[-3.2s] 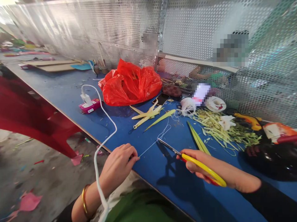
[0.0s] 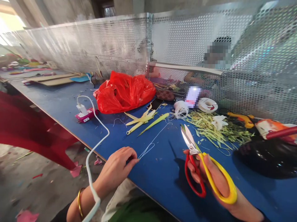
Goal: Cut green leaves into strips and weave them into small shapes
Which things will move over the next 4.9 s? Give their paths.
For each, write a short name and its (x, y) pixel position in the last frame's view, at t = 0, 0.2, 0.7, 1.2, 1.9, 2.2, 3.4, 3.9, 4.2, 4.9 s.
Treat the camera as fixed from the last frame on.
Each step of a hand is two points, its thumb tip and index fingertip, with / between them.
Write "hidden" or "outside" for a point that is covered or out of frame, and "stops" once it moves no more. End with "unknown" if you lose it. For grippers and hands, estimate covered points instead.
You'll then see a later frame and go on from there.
red and yellow scissors: (197, 154) (196, 154) (196, 152) (196, 154) (192, 156) (180, 170) (176, 165) (191, 166) (190, 166) (187, 166)
long white string: (152, 143) (149, 145) (162, 130) (154, 141) (149, 145) (152, 142) (153, 139) (153, 139) (157, 136) (156, 143)
short white string piece: hidden hidden hidden hidden hidden hidden (140, 136) (123, 119) (123, 121) (124, 127)
left hand: (136, 158)/(134, 163) (133, 157)/(131, 162) (154, 130)/(154, 136) (129, 131)/(127, 138) (122, 158)/(127, 154) (144, 149)/(144, 149) (138, 136)/(138, 139) (123, 121)/(130, 119) (153, 147)/(152, 148) (144, 158)/(143, 160)
right hand: (201, 154)/(188, 154) (202, 154)/(187, 153) (201, 152)/(186, 152) (201, 152)/(186, 153) (203, 155)/(190, 166) (189, 162)/(174, 175) (180, 161)/(168, 169) (208, 164)/(182, 170) (205, 163)/(181, 168) (197, 160)/(178, 167)

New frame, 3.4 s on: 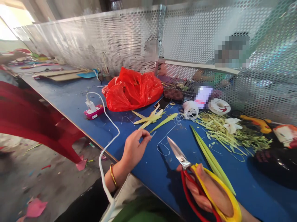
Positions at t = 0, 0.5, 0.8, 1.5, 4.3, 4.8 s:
red and yellow scissors: (189, 168) (209, 173) (208, 172) (203, 170) hidden hidden
long white string: (162, 140) (162, 140) (168, 137) (167, 144) (180, 125) (180, 125)
short white string piece: (151, 136) (132, 116) (129, 117) (124, 120) stops
left hand: (149, 135)/(149, 138) (132, 119)/(138, 117) (163, 148)/(162, 148) (154, 158)/(153, 160) (137, 125)/(138, 123) (135, 117)/(134, 120)
right hand: (196, 164)/(180, 171) (227, 170)/(196, 174) (223, 168)/(194, 171) (213, 164)/(191, 170) unknown

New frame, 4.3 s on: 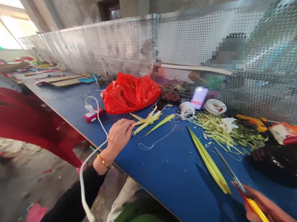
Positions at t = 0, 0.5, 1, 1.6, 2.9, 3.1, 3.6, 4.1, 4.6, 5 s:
red and yellow scissors: hidden hidden (251, 191) (255, 179) (264, 161) stops
long pale green leaf: (210, 161) (210, 161) (210, 161) (212, 158) (201, 142) (202, 143) (207, 145) (214, 145) (229, 143) (220, 145)
long pale green leaf: (207, 163) (207, 163) (207, 163) (206, 157) (195, 139) (197, 141) (200, 145) (201, 142) (201, 135) (197, 124)
short white string piece: (132, 126) (129, 125) (125, 124) stops
left hand: (133, 127)/(134, 125) (131, 120)/(130, 123) (196, 153)/(202, 142) (206, 139)/(207, 142) (206, 142)/(200, 144) (207, 149)/(205, 149) (204, 148)/(204, 147) (206, 142)/(207, 142) (201, 135)/(202, 136) (199, 131)/(198, 125)

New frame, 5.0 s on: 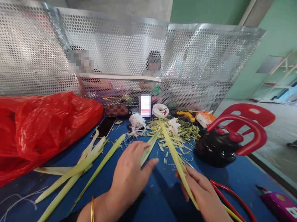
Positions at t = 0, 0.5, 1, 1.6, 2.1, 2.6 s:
long pale green leaf: (177, 162) (178, 162) (170, 159) (193, 153) (158, 164) (156, 155)
long pale green leaf: (148, 150) (138, 160) stops
left hand: (153, 160)/(150, 150) (157, 158)/(156, 171) (173, 186)/(175, 196) (156, 169)/(161, 160) (169, 171)/(167, 180) (166, 172)/(158, 190)
right hand: (179, 170)/(177, 180) (180, 169)/(184, 187) (179, 168)/(182, 183) (190, 164)/(184, 172) (172, 181)/(175, 197) (175, 174)/(180, 186)

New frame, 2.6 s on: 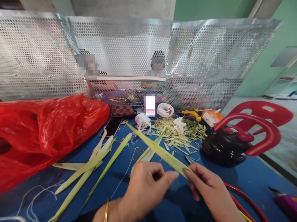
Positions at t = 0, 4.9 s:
long pale green leaf: (162, 154) (150, 191)
left hand: (173, 170)/(165, 187) (171, 167)/(169, 175)

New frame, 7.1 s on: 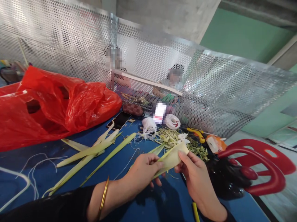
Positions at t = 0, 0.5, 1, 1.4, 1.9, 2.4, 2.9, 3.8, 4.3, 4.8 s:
long pale green leaf: (165, 163) (163, 156) (160, 155) (165, 169) (160, 173) (161, 174) (159, 172) (162, 175) (161, 175) (158, 169)
left hand: (165, 164)/(164, 167) (161, 161)/(163, 155) (163, 160)/(163, 163) (161, 167)/(157, 171) (165, 164)/(162, 164) (163, 160)/(163, 163) (161, 163)/(162, 167) (167, 164)/(165, 165) (167, 165)/(167, 165) (160, 162)/(157, 166)
right hand: (178, 152)/(177, 156) (173, 159)/(171, 163) (165, 162)/(166, 175) (165, 160)/(166, 163) (161, 165)/(163, 174) (164, 160)/(164, 169) (162, 161)/(163, 167) (164, 161)/(165, 170) (163, 161)/(163, 169) (161, 164)/(162, 173)

